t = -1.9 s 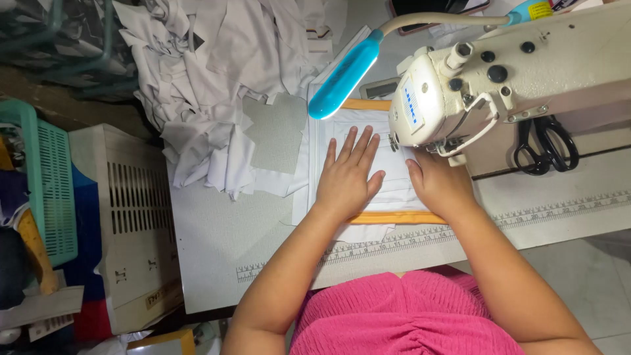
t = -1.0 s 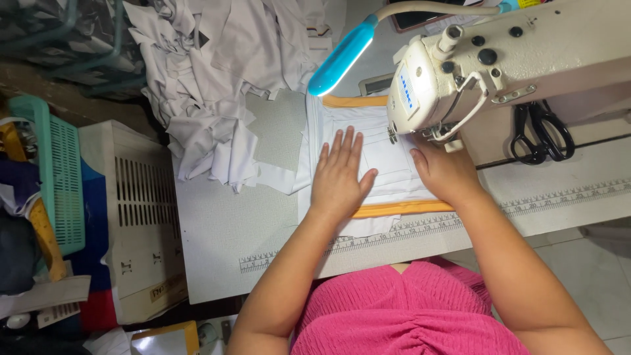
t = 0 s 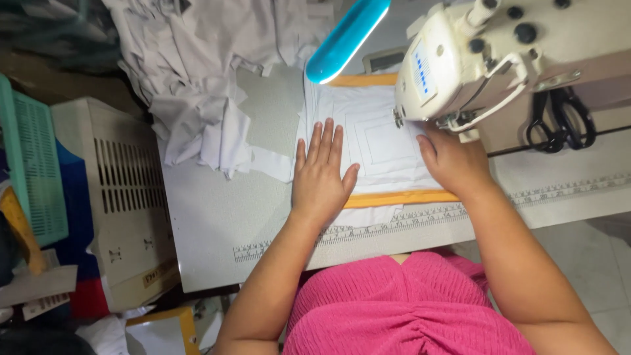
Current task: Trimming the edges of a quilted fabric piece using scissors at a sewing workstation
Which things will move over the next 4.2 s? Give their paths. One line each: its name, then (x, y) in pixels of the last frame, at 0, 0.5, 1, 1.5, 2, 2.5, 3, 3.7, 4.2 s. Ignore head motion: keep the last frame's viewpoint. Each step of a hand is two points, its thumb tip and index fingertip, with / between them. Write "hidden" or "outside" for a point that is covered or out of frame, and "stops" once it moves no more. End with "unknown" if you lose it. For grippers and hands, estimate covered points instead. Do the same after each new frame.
white quilted fabric square with orange trim: (380, 144) (383, 141) (379, 126) (376, 118) (374, 114) (375, 115) (373, 126) (395, 152) (392, 153)
left hand: (356, 164)/(339, 129) (356, 163)/(340, 127) (352, 151)/(334, 113) (347, 141)/(330, 104) (347, 140)/(329, 102) (348, 142)/(329, 104) (355, 151)/(343, 124) (401, 177)/(373, 149) (388, 150)/(378, 110)
right hand: (417, 139)/(418, 121) (421, 135)/(426, 136) (431, 130)/(439, 136) (421, 118)/(431, 116) (414, 144)/(408, 121) (425, 152)/(414, 148) (437, 137)/(423, 121) (443, 143)/(448, 136) (406, 137)/(409, 120)

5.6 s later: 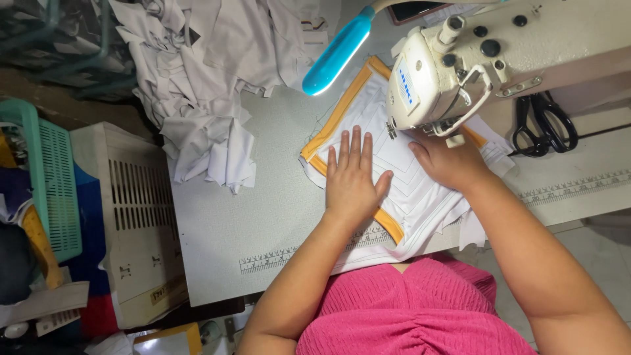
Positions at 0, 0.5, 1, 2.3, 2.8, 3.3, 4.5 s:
white quilted fabric square with orange trim: (396, 166) (395, 160) (394, 157) (391, 151) (381, 144) (374, 131) (381, 127)
left hand: (391, 170)/(368, 135) (383, 185)/(354, 150) (382, 182)/(357, 145) (376, 173)/(353, 133) (368, 160)/(348, 122) (365, 150)/(346, 113) (367, 118)/(379, 91)
right hand: (408, 145)/(405, 127) (428, 146)/(427, 129) (433, 144)/(434, 138) (438, 130)/(446, 144) (436, 132)/(442, 145) (438, 133)/(442, 146) (558, 167)/(545, 179)

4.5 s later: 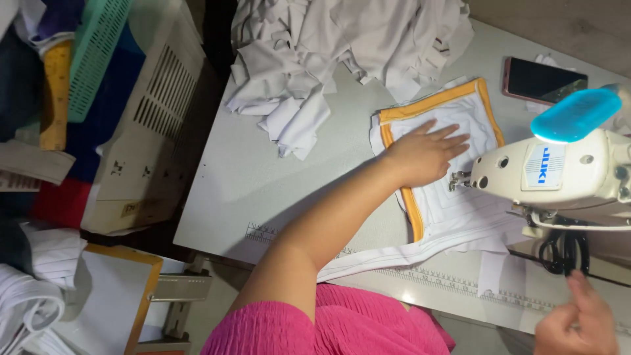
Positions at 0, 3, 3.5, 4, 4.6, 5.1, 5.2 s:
white quilted fabric square with orange trim: (449, 177) (441, 174) (434, 180) (422, 185) (409, 191) (404, 193) (397, 191)
left hand: (443, 163)/(465, 145) (439, 155)/(451, 135) (462, 132)/(478, 122) (442, 151)/(434, 138) (395, 163)/(387, 151) (371, 172)/(361, 146) (379, 165)/(361, 128)

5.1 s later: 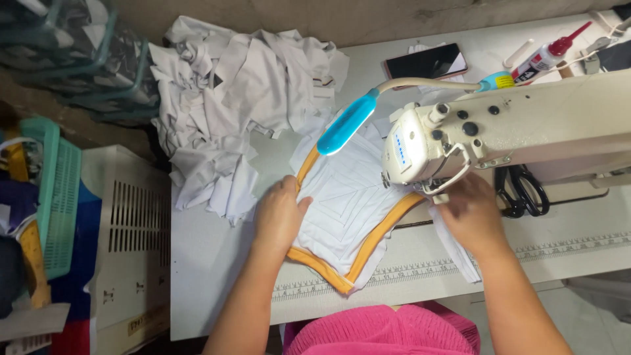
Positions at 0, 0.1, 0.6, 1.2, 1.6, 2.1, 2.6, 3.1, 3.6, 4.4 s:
white quilted fabric square with orange trim: (347, 202) (339, 203) (328, 206) (322, 219) (320, 223) (321, 223) (321, 223) (317, 217) (316, 212) (317, 212)
black tailor's scissors: (515, 179) (515, 179) (508, 176) (510, 262) (400, 241) (396, 239) (399, 235) (416, 246) (443, 235) (456, 227)
left hand: (308, 197)/(291, 179) (310, 189)/(283, 165) (299, 194)/(288, 164) (318, 206)/(324, 195) (325, 212)/(326, 192) (329, 218)/(328, 192) (329, 219)/(327, 193) (352, 298)/(354, 234) (315, 274)/(335, 263) (333, 278)/(336, 276)
right hand: (435, 196)/(436, 190) (477, 189)/(475, 180) (500, 198)/(512, 192) (533, 303)/(530, 276) (435, 295)/(435, 261) (432, 292)/(432, 257) (441, 281)/(437, 248) (456, 297)/(445, 276) (480, 288)/(475, 262) (495, 279)/(489, 251)

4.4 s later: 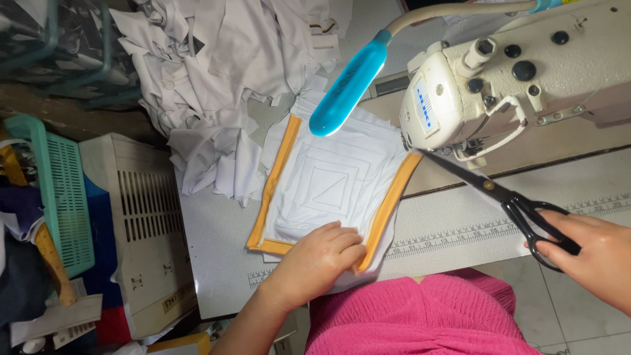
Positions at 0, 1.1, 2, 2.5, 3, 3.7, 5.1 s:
white quilted fabric square with orange trim: (330, 187) (307, 175) (297, 169) (296, 169) (297, 173) (276, 191) (262, 207)
black tailor's scissors: (493, 187) (447, 229) (384, 203) (385, 203) (413, 214) (442, 221) (506, 134)
left hand: (353, 260)/(356, 258) (240, 219)/(195, 202) (317, 203)/(307, 183) (317, 203)/(307, 184) (333, 213)/(316, 187) (292, 222)/(297, 197) (409, 211)/(413, 184)
right hand: (540, 244)/(533, 213) (504, 284)/(490, 253) (433, 253)/(430, 217) (432, 251)/(432, 215) (464, 265)/(453, 240) (494, 272)/(482, 246) (510, 166)/(525, 132)

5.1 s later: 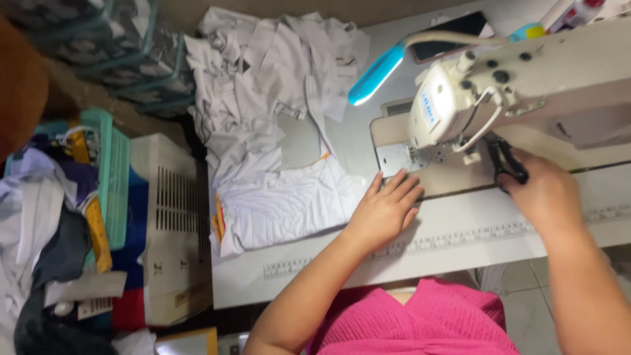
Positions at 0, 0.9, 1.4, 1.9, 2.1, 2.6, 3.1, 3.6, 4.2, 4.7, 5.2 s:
white quilted fabric square with orange trim: (283, 207) (283, 207) (283, 207) (283, 207) (283, 207) (283, 207) (288, 202) (306, 217) (283, 189) (315, 196) (315, 206)
left hand: (415, 210)/(419, 186) (409, 187)/(410, 162) (405, 176)/(407, 152) (406, 177)/(394, 142) (408, 198)/(396, 164) (390, 154)/(375, 120) (304, 190)/(295, 166) (335, 233)/(343, 219) (230, 243)/(228, 229) (326, 233)/(328, 215) (344, 223)/(336, 185)
right hand: (503, 180)/(515, 151) (493, 156)/(496, 139) (493, 159)/(497, 146) (492, 160)/(496, 141) (492, 161)/(496, 141) (493, 161)/(496, 141) (469, 194)/(461, 190) (360, 234)/(350, 204) (397, 208)/(384, 207) (410, 234)/(395, 219) (502, 251)/(493, 227)

